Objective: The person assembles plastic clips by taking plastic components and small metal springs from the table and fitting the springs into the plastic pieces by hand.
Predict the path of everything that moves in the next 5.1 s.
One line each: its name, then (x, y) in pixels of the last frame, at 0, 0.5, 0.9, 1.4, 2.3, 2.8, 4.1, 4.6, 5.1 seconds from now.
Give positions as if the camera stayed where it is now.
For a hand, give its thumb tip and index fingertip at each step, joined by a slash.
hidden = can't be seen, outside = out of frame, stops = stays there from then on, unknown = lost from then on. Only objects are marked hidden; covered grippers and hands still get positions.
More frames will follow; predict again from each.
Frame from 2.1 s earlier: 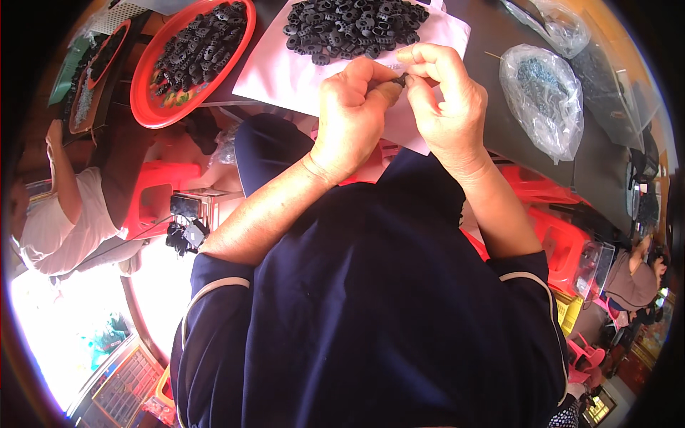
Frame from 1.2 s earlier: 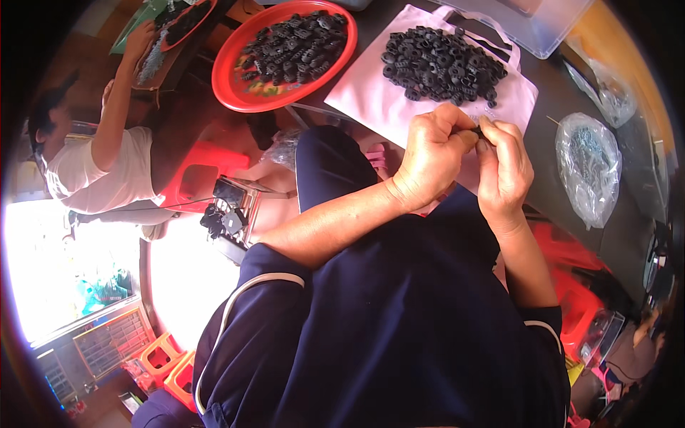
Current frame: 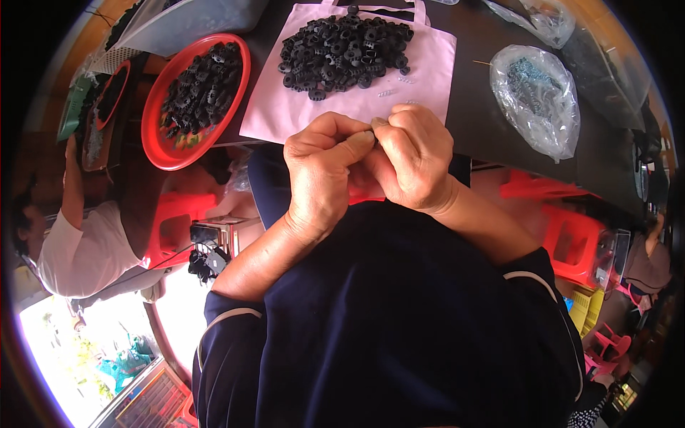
black plastic clip: (371, 131) (189, 78) hidden hidden hidden hidden hidden hidden hidden
black plastic clip: hidden hidden hidden (401, 107) (397, 113) (400, 110) (410, 110) (404, 116) (419, 110)
left hand: (363, 131)/(366, 131) (204, 73)/(194, 65) (359, 107)/(358, 96) (399, 114)/(396, 105) (385, 119)/(390, 109) (393, 115)/(392, 109) (404, 118)/(400, 108) (403, 122)/(404, 114) (416, 116)/(415, 112)
right hand: (371, 144)/(377, 123) (402, 60)/(418, 54) (421, 58)/(414, 48) (411, 80)/(408, 73) (430, 80)/(416, 71) (440, 91)/(431, 83) (428, 107)/(430, 101) (419, 105)/(419, 101) (433, 68)/(432, 62)

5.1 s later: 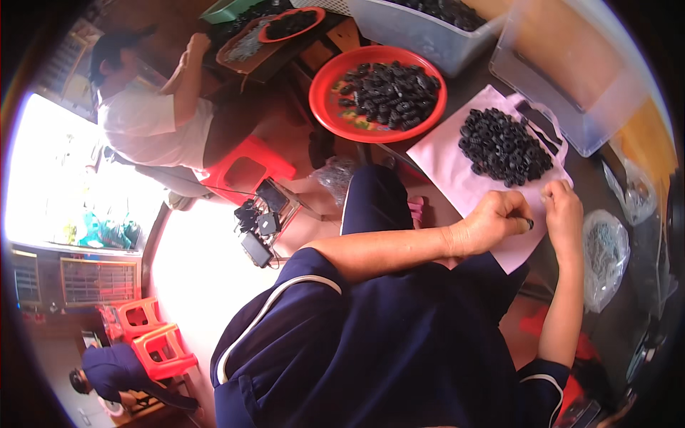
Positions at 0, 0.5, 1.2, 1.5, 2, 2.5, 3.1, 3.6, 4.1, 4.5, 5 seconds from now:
black plastic clip: (530, 224) (543, 167) (519, 183) (518, 204) (518, 211) stops
left hand: (526, 227)/(526, 223) (533, 166)/(532, 167) (514, 180)/(517, 179) (514, 205)/(515, 200) (512, 210)/(513, 206) stops
right hand: (548, 198)/(549, 193) (510, 207)/(509, 200) (514, 217)/(515, 211) (539, 207)/(539, 193) (533, 208)/(532, 196) (534, 212)/(532, 200) (529, 213)/(529, 203) (528, 211)/(532, 202) (531, 212)/(532, 208) stops

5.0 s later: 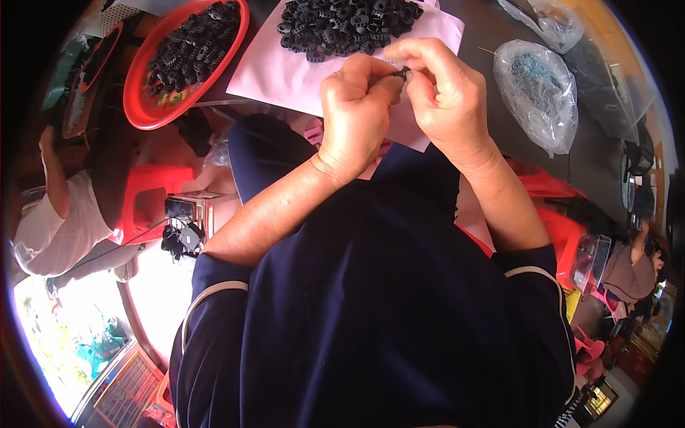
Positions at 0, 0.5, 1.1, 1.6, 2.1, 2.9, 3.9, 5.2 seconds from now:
black plastic clip: (400, 75) (399, 75) (201, 9) hidden hidden hidden hidden hidden
black plastic clip: hidden hidden hidden hidden hidden (368, 73) (378, 78) (377, 86)
small metal spring: hidden hidden (410, 79) hidden hidden hidden hidden (437, 106)
left hand: (394, 79)/(393, 77) (395, 80)/(395, 77) (202, 17)/(196, 6) (337, 78)/(341, 67) (338, 85)/(341, 72) (365, 71)/(365, 67) (379, 87)/(377, 77) (377, 95)/(375, 84)
right hand: (415, 71)/(400, 62) (414, 90)/(410, 77) (448, 59)/(446, 46) (433, 69)/(432, 60) (372, 25)/(373, 17) (384, 90)/(393, 84) (426, 74)/(423, 71) (451, 113)/(448, 105)

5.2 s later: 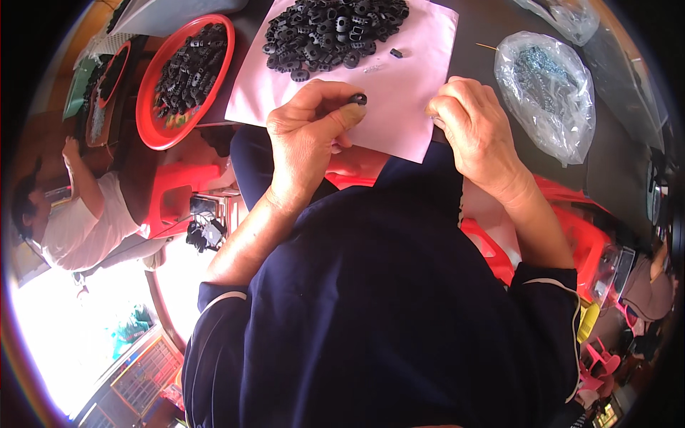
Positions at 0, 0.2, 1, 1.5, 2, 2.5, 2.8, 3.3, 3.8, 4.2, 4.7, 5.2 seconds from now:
black plastic clip: (359, 100) (360, 99) (361, 102) (363, 101) (364, 99) (302, 51) (305, 70) (335, 76) (348, 80) (347, 85) stops
small black plastic insert: (396, 52) (396, 52) hidden hidden (403, 47) hidden hidden hidden (343, 77) (347, 82) stops
left hand: (359, 108)/(356, 97) (362, 109)/(358, 97) (365, 110)/(361, 97) (368, 111)/(367, 100) (368, 108)/(366, 95) (300, 63)/(300, 56) (303, 76)/(302, 69) (327, 81)/(331, 68) (343, 88)/(348, 79) (344, 87)/(347, 79) stops
right hand: (444, 121)/(438, 113) (434, 107)/(431, 103) (376, 97)/(369, 87) (377, 80)/(379, 79) (405, 48)/(405, 42) (305, 132)/(303, 124) (304, 142)/(302, 135) (338, 115)/(339, 112) (357, 68)/(351, 55) (362, 70)/(351, 55) (372, 76)/(350, 64) (358, 81)/(338, 75)

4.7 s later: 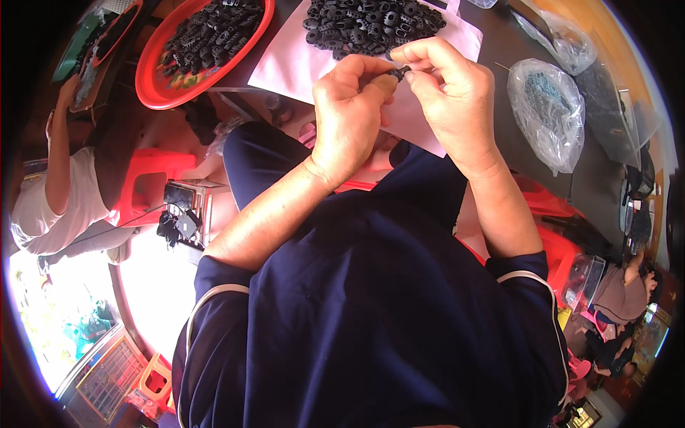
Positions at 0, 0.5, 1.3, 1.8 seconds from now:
left hand: (390, 81)/(393, 75) (389, 78)/(390, 73) (385, 71)/(386, 63) (322, 38)/(324, 24)
right hand: (418, 70)/(405, 54) (404, 72)/(395, 60) (409, 83)/(406, 73) (424, 66)/(419, 62)

